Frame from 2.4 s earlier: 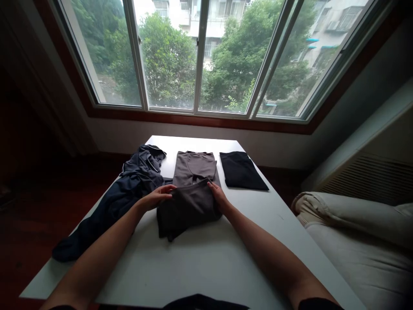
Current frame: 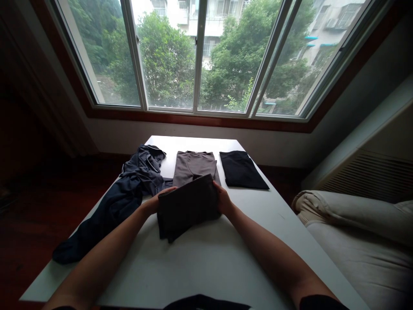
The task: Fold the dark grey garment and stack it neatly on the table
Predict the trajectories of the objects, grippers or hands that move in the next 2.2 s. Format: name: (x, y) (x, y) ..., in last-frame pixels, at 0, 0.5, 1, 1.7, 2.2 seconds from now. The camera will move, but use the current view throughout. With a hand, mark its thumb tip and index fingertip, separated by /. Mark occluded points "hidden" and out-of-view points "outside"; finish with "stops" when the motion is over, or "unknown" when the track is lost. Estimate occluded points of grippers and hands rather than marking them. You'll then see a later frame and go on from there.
left hand: (174, 197)/(178, 190) (172, 189)/(169, 188) (174, 183)/(176, 187) (170, 194)/(175, 190) (177, 191)/(183, 192)
right hand: (211, 181)/(203, 186) (209, 210)/(204, 211) (206, 188)/(203, 183) (204, 202)/(199, 196) (205, 189)/(202, 185)

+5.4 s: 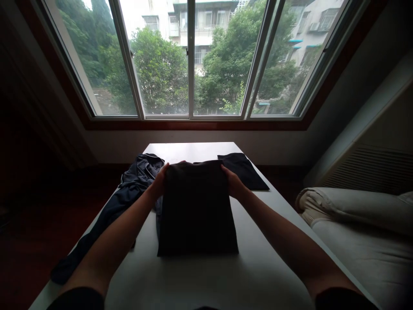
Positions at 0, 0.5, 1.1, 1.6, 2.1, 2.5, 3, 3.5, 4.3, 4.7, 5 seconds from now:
left hand: (172, 163)/(185, 165) (180, 171)/(181, 170) (179, 173)/(178, 167) (191, 183)/(189, 177) (195, 201)/(195, 190) (187, 196)/(186, 187) (185, 195)/(184, 187) stops
right hand: (219, 166)/(212, 171) (212, 173)/(210, 172) (214, 173)/(215, 169) (199, 185)/(200, 177) (205, 183)/(206, 177) (191, 195)/(190, 185) (198, 188)/(200, 178) (203, 186)/(206, 177) (192, 197)/(190, 187) (201, 188)/(202, 179) (197, 189)/(199, 181)

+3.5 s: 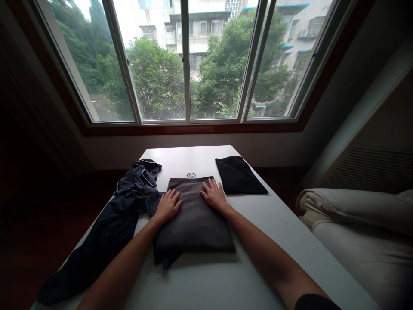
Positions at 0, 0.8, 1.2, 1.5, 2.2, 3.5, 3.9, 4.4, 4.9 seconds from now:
left hand: (181, 201)/(181, 193) (181, 202)/(180, 193) (181, 202)/(180, 193) (181, 202)/(180, 193) (181, 201)/(180, 193) (216, 272)/(232, 258) (218, 256)/(226, 254) (204, 226)/(209, 218) (185, 206)/(185, 196)
right hand: (201, 191)/(203, 183) (189, 204)/(188, 193) (199, 194)/(200, 185) (195, 196)/(196, 187) (200, 191)/(205, 182) (201, 193)/(200, 186) (197, 197)/(194, 189) (199, 192)/(197, 185) (198, 193)/(198, 183)

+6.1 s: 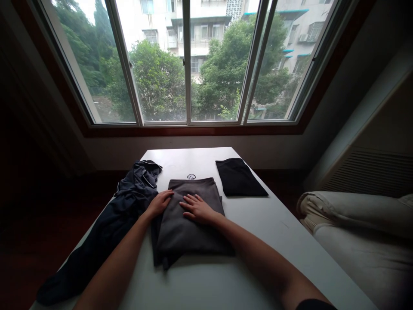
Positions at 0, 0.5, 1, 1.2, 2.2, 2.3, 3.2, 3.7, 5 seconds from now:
left hand: (170, 199)/(175, 194) (172, 199)/(174, 194) (185, 209)/(186, 199) stops
right hand: (183, 215)/(179, 202) (201, 193)/(202, 184) (213, 186)/(216, 185) (211, 193)/(217, 193) (213, 187)/(213, 187) (213, 189)/(215, 191) (212, 190)/(212, 191) (204, 191)/(202, 186) (204, 194)/(204, 185)

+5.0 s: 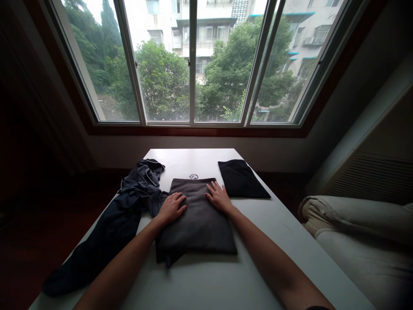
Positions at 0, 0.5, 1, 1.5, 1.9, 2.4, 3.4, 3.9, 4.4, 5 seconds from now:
left hand: (185, 206)/(186, 197) (189, 204)/(190, 196) (177, 197)/(176, 190) stops
right hand: (206, 193)/(206, 184) (203, 195)/(203, 187) (199, 198)/(198, 189) (199, 198)/(200, 188) (192, 207)/(191, 195) (194, 204)/(194, 194) (192, 207)/(192, 196) (190, 212)/(188, 200) (182, 244)/(173, 218) (181, 256)/(166, 242)

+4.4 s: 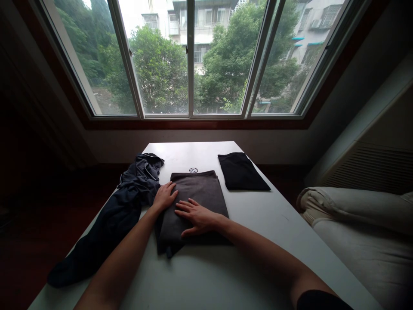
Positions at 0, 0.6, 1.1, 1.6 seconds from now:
right hand: (183, 237)/(173, 212) (182, 248)/(167, 236) (181, 254)/(168, 252) (180, 255)/(172, 254)

